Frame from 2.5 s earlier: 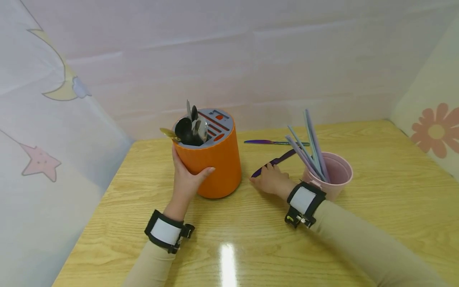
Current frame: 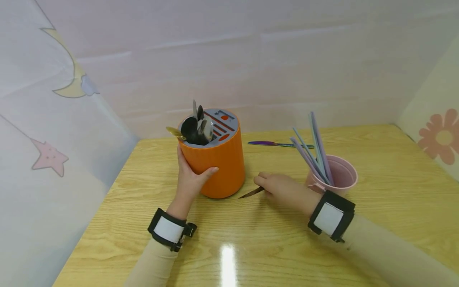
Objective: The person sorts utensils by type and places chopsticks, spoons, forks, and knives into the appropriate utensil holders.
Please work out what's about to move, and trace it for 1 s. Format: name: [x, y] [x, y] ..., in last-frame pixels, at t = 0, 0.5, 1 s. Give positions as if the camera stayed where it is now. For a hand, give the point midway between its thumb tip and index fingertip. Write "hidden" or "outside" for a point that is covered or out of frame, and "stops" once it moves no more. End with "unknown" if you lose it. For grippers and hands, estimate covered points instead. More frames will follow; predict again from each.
dark purple serrated knife: [264, 188] [283, 133] [257, 78]
right hand: [268, 190] [270, 142] [244, 91]

